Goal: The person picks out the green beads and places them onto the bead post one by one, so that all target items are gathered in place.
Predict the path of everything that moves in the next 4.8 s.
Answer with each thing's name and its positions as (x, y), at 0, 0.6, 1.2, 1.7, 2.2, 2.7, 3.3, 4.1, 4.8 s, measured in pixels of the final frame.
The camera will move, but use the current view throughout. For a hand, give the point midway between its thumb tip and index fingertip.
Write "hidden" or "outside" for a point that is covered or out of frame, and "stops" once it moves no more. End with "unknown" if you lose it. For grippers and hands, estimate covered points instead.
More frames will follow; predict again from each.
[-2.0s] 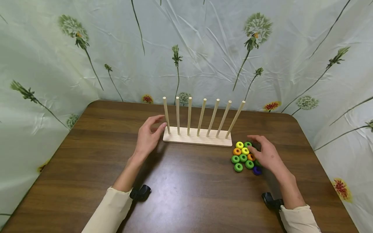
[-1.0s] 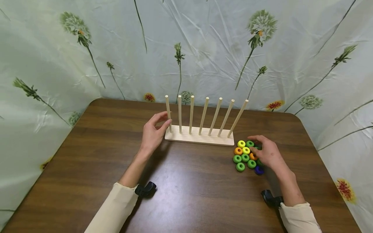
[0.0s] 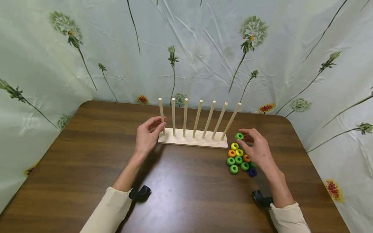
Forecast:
green wooden bead: (240, 137) (235, 134) (231, 133) (227, 131) (224, 131) (218, 129) (212, 126) (202, 125) (196, 121)
right hand: (238, 137) (234, 135) (230, 134) (226, 133) (223, 133) (217, 130) (211, 129) (200, 127) (195, 123)

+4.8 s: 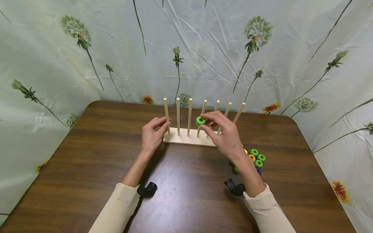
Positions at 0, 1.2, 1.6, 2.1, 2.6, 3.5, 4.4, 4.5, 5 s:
green wooden bead: (200, 120) (196, 110) (194, 106) (193, 102) (192, 99) (188, 135) stops
right hand: (199, 122) (194, 112) (192, 108) (191, 103) (189, 99) (189, 102) (203, 118) (205, 119) (212, 126)

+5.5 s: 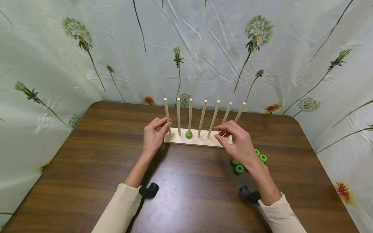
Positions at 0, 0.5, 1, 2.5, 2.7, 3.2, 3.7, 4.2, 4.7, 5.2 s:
green wooden bead: hidden hidden hidden (236, 161) (236, 161) (236, 161) (236, 162) (234, 155) (233, 148) (231, 143)
right hand: (214, 134) (216, 138) (222, 143) (231, 160) (232, 161) (233, 161) (232, 160) (231, 152) (231, 148) (228, 144)

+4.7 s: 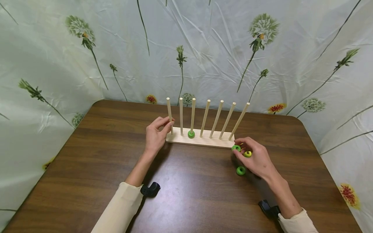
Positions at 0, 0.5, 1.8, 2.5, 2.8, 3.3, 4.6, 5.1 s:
green wooden bead: (236, 149) (234, 144) (227, 131) (222, 126) (218, 123) (215, 119) (201, 109) (198, 103)
right hand: (234, 148) (231, 145) (224, 133) (220, 129) (216, 125) (212, 120) (200, 110) (196, 105)

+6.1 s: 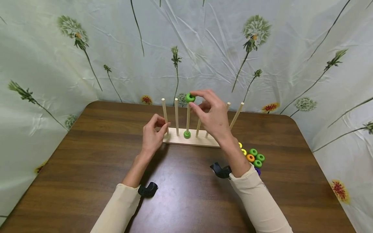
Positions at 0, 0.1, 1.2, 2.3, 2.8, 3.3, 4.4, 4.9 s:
green wooden bead: (190, 98) (190, 98) (188, 132) stops
right hand: (188, 99) (188, 99) (194, 108) (209, 122) (216, 130) (221, 137) (227, 149) (231, 152)

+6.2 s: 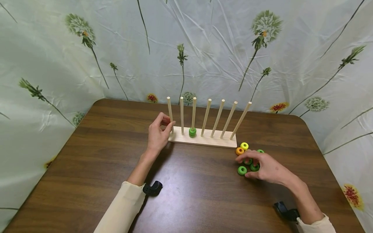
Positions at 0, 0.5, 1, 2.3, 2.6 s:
green wooden bead: (242, 171) (242, 171) (241, 167) (237, 147) (234, 141)
right hand: (240, 170) (239, 171) (239, 168) (234, 150) (232, 143)

